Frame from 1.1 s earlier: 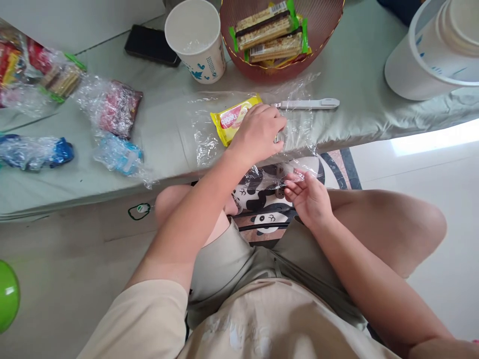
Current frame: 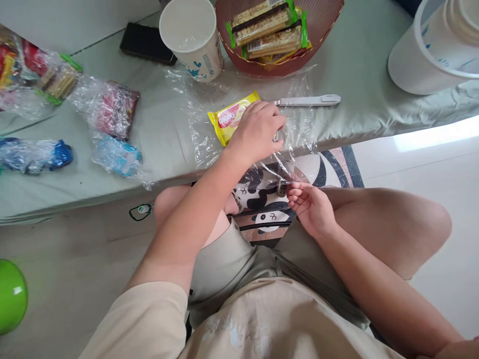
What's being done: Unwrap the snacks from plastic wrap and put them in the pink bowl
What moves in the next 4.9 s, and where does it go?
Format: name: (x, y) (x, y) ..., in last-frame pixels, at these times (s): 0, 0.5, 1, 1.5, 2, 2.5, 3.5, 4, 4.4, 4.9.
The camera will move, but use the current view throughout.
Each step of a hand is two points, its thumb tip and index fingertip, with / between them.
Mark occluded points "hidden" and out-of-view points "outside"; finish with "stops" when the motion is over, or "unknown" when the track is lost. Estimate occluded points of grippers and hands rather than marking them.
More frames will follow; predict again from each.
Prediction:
right hand: (298, 182)/(294, 185) (289, 168)/(289, 177) (285, 184)/(293, 189) (289, 177)/(302, 177) (291, 182)/(307, 179) (290, 184)/(307, 180) (292, 182)/(298, 182) (306, 185)/(312, 194) (305, 170)/(308, 180) (313, 167)/(315, 177)

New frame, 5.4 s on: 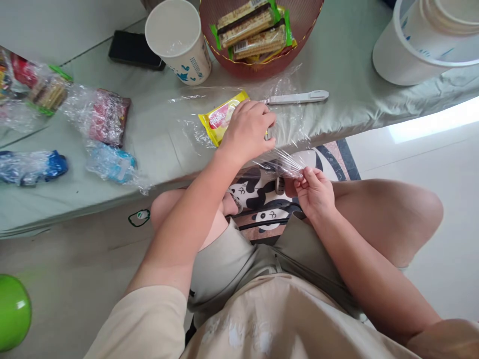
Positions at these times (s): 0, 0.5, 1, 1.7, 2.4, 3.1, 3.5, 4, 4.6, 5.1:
right hand: (304, 164)/(307, 171) (310, 161)/(321, 171) (307, 171)/(325, 169) (295, 171)/(305, 167) (308, 169)/(320, 180) (297, 166)/(301, 176) (280, 165)/(276, 169) (305, 169)/(298, 175) (299, 165)/(299, 174) (311, 161)/(312, 175)

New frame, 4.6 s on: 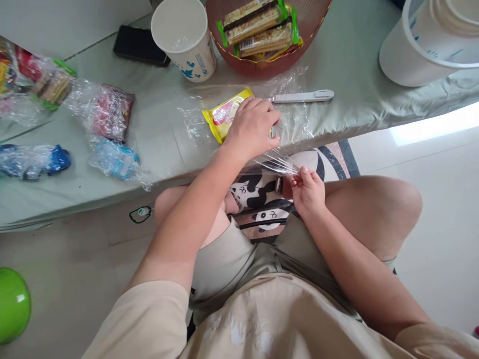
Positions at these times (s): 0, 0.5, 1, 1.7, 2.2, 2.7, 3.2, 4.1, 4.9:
yellow Nabati wafer packets: (230, 116) (230, 115) (230, 115) (230, 115) (230, 115) (230, 114) (240, 116) (240, 116) (235, 129)
clear plastic wrap sheet: (254, 130) (255, 129) (256, 128) (255, 128) (251, 125) (255, 127) (263, 140) (248, 143) (237, 141)
left hand: (275, 135)/(280, 130) (274, 135)/(278, 129) (274, 136)/(278, 131) (274, 135)/(278, 131) (274, 137)/(279, 132) (273, 136)/(280, 131) (272, 110)/(265, 109) (231, 178)/(229, 189) (184, 102)/(172, 83)
right hand: (303, 164)/(302, 174) (315, 160)/(315, 175) (307, 165)/(310, 176) (303, 169)/(302, 180) (268, 187)/(276, 183) (269, 170)/(274, 175) (264, 173)/(267, 175) (248, 220)/(260, 226) (233, 138)/(211, 114)

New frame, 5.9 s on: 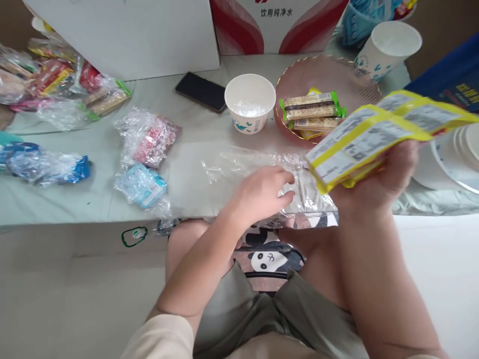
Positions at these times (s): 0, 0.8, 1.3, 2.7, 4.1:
yellow Nabati wafer packets: (385, 135) (411, 20) (328, 118) (330, 124) (330, 124)
clear plastic wrap sheet: (268, 182) (263, 182) (264, 181) (261, 191) (274, 181)
left hand: (287, 191)/(289, 189) (277, 191)/(288, 178) (277, 190)/(287, 179) (235, 179)/(218, 162) (223, 158)/(204, 143)
right hand: (403, 140)/(366, 106) (341, 83)/outside (317, 130)/(324, 91) (318, 164)/(314, 160) (339, 159)/(347, 160)

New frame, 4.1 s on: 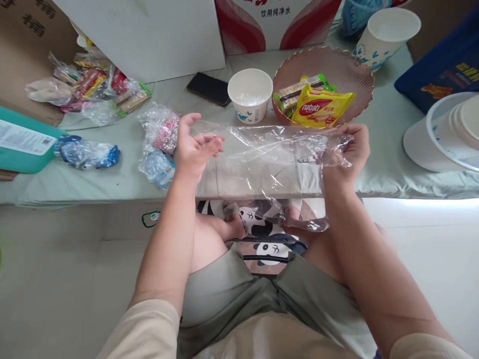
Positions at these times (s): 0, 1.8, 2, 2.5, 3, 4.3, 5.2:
clear plastic wrap sheet: (269, 162) (279, 164) (270, 162) (274, 160) (265, 164) (274, 164) (275, 160)
left hand: (225, 140)/(209, 129) (240, 138)/(229, 129) (239, 134)/(228, 136) (240, 136)/(228, 137) (232, 140)/(225, 135) (237, 131)/(231, 133) (235, 127)/(229, 127)

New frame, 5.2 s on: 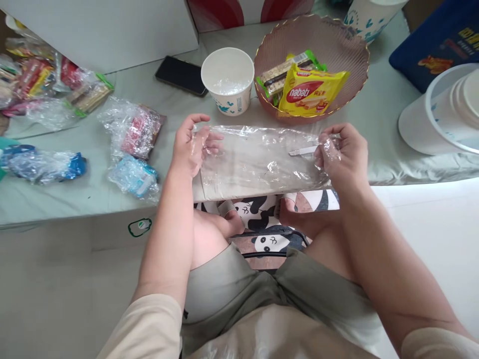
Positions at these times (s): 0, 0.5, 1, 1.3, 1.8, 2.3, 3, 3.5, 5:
clear plastic wrap sheet: (264, 157) (262, 148) (260, 157) (252, 158) (254, 156) (254, 165) (247, 178) (269, 148) (265, 158)
left hand: (214, 122)/(208, 122) (179, 104)/(202, 134) (196, 119)/(206, 133) (200, 119)/(217, 125) (207, 136)/(200, 139) (207, 149)/(198, 146) (219, 159)/(221, 139) (260, 151)/(250, 144) (238, 123)/(244, 129)
right hand: (319, 137)/(323, 139) (332, 122)/(336, 126) unknown

